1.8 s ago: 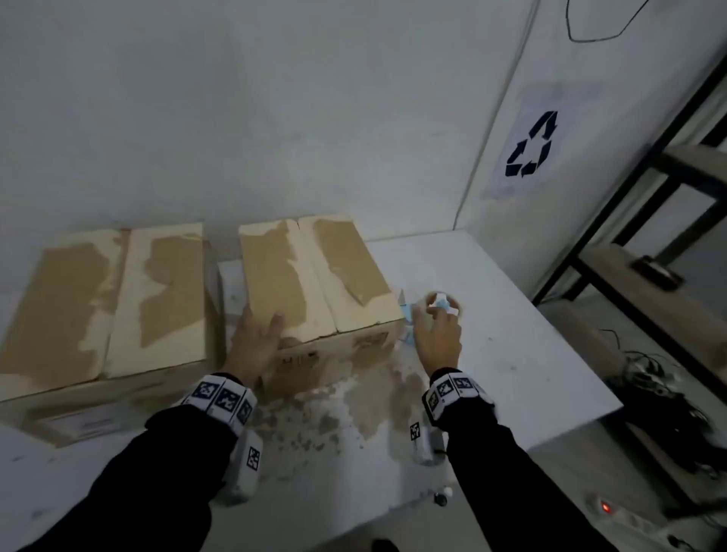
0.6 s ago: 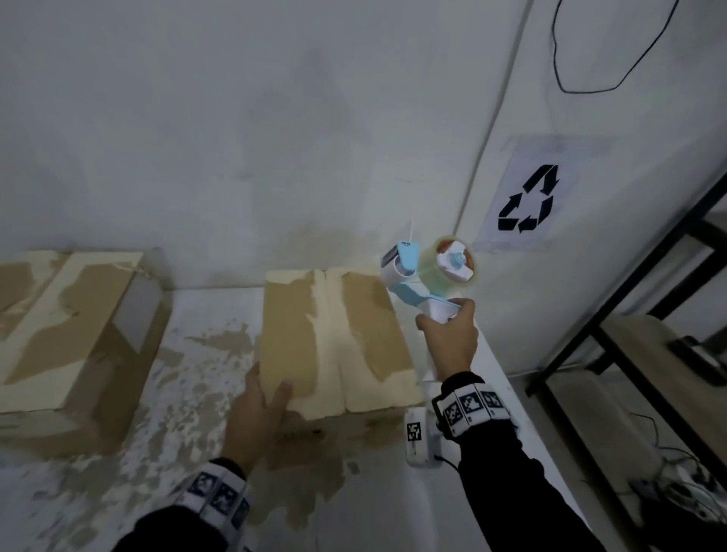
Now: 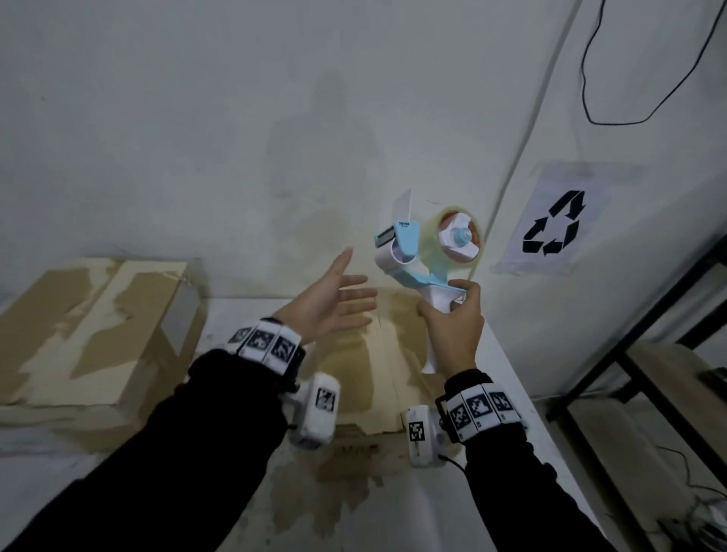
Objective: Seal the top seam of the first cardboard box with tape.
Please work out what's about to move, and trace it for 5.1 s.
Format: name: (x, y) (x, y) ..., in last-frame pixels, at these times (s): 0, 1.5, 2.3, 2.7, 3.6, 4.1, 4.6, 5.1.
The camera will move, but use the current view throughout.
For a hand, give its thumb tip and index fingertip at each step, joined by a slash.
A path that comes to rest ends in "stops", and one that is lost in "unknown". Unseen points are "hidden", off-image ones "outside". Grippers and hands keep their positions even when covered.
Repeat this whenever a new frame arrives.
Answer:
blue and white tape dispenser: (432, 255) (428, 248) (406, 249) (406, 246) (425, 260) (420, 265) (421, 269) (406, 281)
left hand: (356, 249)/(370, 280) (376, 273)/(373, 275) (360, 275)/(362, 271) (366, 265)/(365, 263) (376, 285)/(368, 288) (376, 286)/(367, 281) (370, 282)/(372, 284) (372, 293)/(375, 286)
right hand: (419, 304)/(447, 287) (410, 289)/(434, 286) (400, 301)/(407, 282) (396, 292)/(408, 287) (413, 309)/(422, 304) (408, 314)/(418, 309) (407, 315)/(415, 308) (394, 332)/(401, 326)

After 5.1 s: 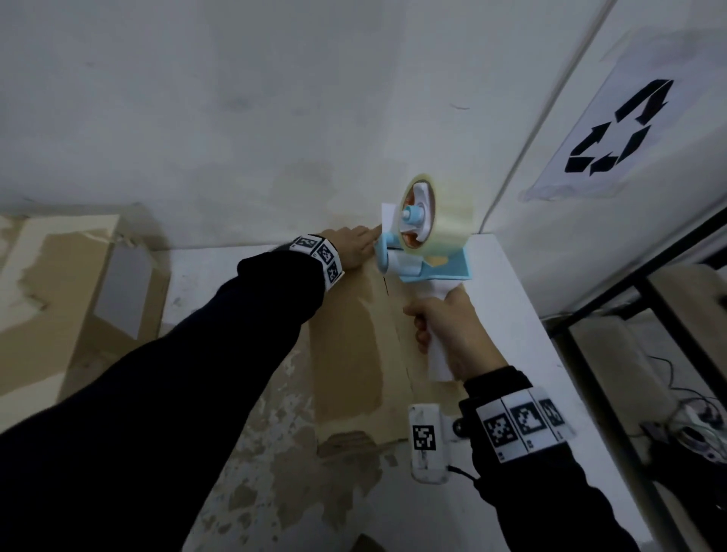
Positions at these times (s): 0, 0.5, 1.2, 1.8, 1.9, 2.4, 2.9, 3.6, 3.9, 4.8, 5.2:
blue and white tape dispenser: (429, 240) (433, 273) (456, 342) (451, 360) (451, 360) (460, 350) (458, 336) (459, 338) (457, 338) (458, 363) (466, 397)
left hand: (375, 242)/(378, 230) (375, 243)/(381, 225) (390, 263)/(399, 234) (388, 340)/(399, 310) (385, 339)/(399, 312) (389, 319)/(399, 291) (372, 249)/(368, 242) (372, 240)/(370, 240) (380, 237)/(377, 223) (394, 332)/(406, 305) (396, 337)/(407, 310)
right hand: (411, 308)/(422, 303) (414, 347)/(424, 347) (434, 419)/(450, 435) (432, 433)/(436, 438) (430, 432)/(433, 437) (432, 422)/(449, 435) (430, 411)/(440, 422) (431, 411)/(444, 426) (430, 411)/(441, 424) (432, 438)/(447, 443) (440, 480)/(453, 486)

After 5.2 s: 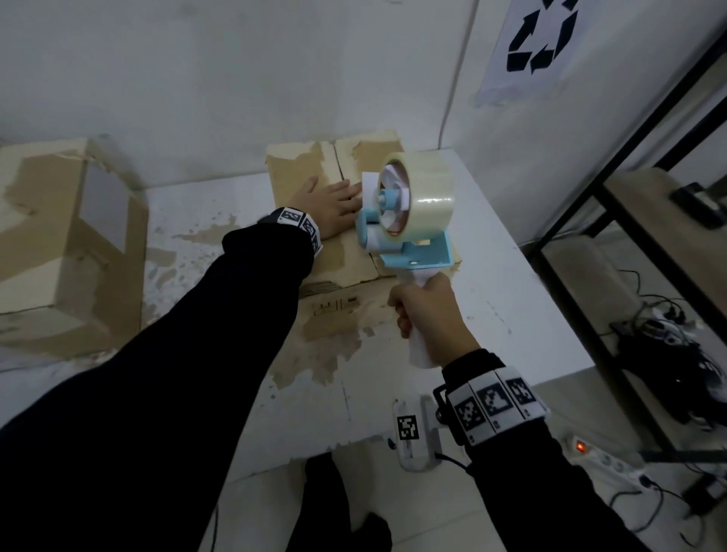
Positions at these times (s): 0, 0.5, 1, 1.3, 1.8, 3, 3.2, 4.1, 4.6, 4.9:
blue and white tape dispenser: (409, 224) (425, 262) (444, 248) (443, 264) (436, 296) (448, 477) (441, 455) (564, 407) (507, 288) (483, 274)
left hand: (357, 215)/(366, 195) (362, 216)/(368, 191) (368, 256)/(381, 234) (377, 297)/(384, 241) (375, 291)/(384, 247) (370, 288)/(385, 245) (360, 297)/(373, 224) (364, 292)/(358, 220) (338, 298)/(333, 224) (339, 299)/(334, 224)
right hand: (397, 300)/(405, 296) (400, 321)/(408, 317) (401, 312)/(410, 314) (401, 314)/(411, 312) (400, 320)/(413, 305) (427, 386)/(433, 378) (425, 378)/(429, 373) (457, 345)/(464, 342) (454, 310)/(458, 306) (436, 300)/(438, 301)

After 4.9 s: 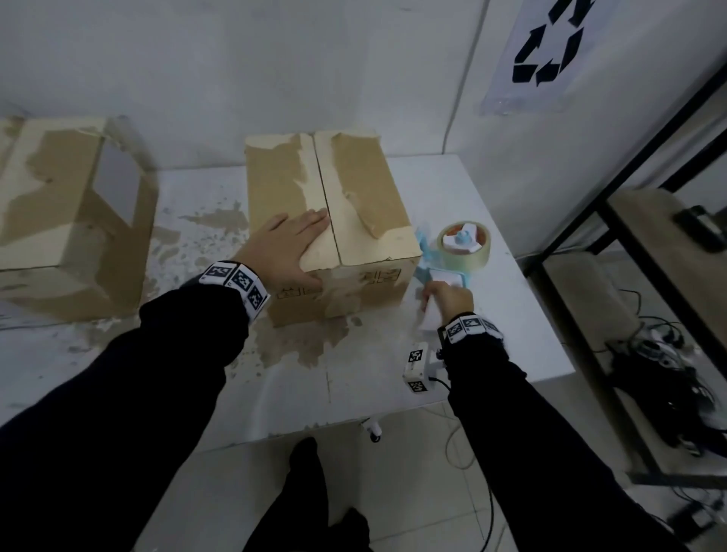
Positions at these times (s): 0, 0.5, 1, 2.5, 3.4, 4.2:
blue and white tape dispenser: (452, 259) (442, 273) stops
left hand: (327, 284)/(329, 213) (336, 260)/(328, 211) (326, 197)/(311, 163) (325, 195)/(321, 163) (327, 195)/(318, 162) (319, 192)/(309, 162)
right hand: (422, 294)/(425, 298) (432, 229)/(449, 240) (317, 146)/(322, 140) (315, 147)/(311, 135) (305, 139)/(310, 138) (311, 173)/(316, 155)

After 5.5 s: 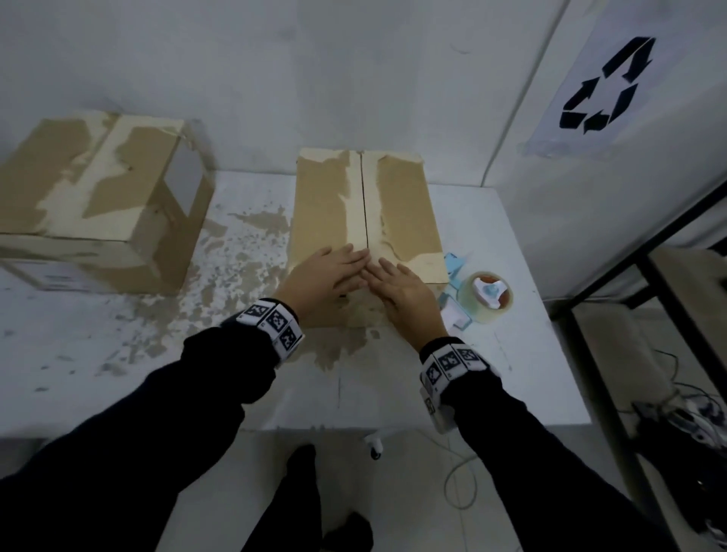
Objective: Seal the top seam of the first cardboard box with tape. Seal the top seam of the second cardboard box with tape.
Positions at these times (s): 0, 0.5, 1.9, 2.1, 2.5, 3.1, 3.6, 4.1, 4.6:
blue and white tape dispenser: (474, 297) (474, 297) (478, 291) (495, 282) (540, 182) (459, 41) (410, 10) (380, 19) (390, 22)
left hand: (361, 278)/(369, 249) (362, 279)/(367, 253) (365, 281)/(366, 255) (369, 281)/(366, 255) (376, 246)/(376, 242) (384, 74)/(405, 83) (340, 50)/(347, 48) (348, 30)/(319, 19) (370, 61)/(357, 42)
right hand: (378, 289)/(364, 276) (377, 291)/(362, 272) (436, 318)/(443, 322) (470, 316)/(466, 318) (502, 252)/(511, 250) (429, 155)/(441, 150) (388, 121)/(398, 113) (365, 115)/(376, 106) (373, 100)/(387, 100)

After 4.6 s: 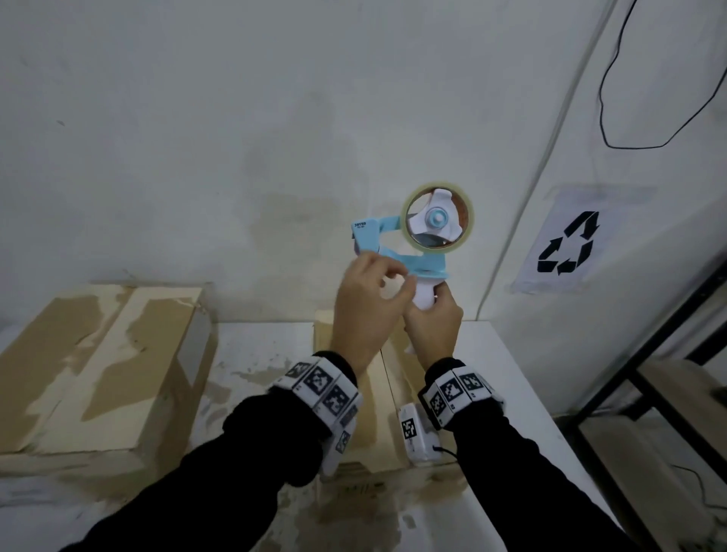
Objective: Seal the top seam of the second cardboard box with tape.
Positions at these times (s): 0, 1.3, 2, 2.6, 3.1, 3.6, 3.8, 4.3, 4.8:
blue and white tape dispenser: (417, 237) (421, 232) (421, 237) (417, 243) (405, 254) (393, 257) (375, 259) (347, 266) (335, 267)
left hand: (409, 274)/(395, 259) (408, 244)/(398, 254) (395, 262)/(394, 261) (403, 259)/(366, 261) (384, 287)/(378, 284) (362, 296)/(370, 289) (350, 298)/(356, 300) (323, 303)/(319, 308) (311, 310)/(308, 318)
right hand: (403, 292)/(412, 287) (406, 290)/(420, 278) (413, 294)/(426, 280) (414, 299)/(426, 286) (422, 304)/(429, 288) (420, 301)/(422, 288) (411, 296)/(418, 294) (386, 302)/(384, 297) (380, 298)/(378, 293)

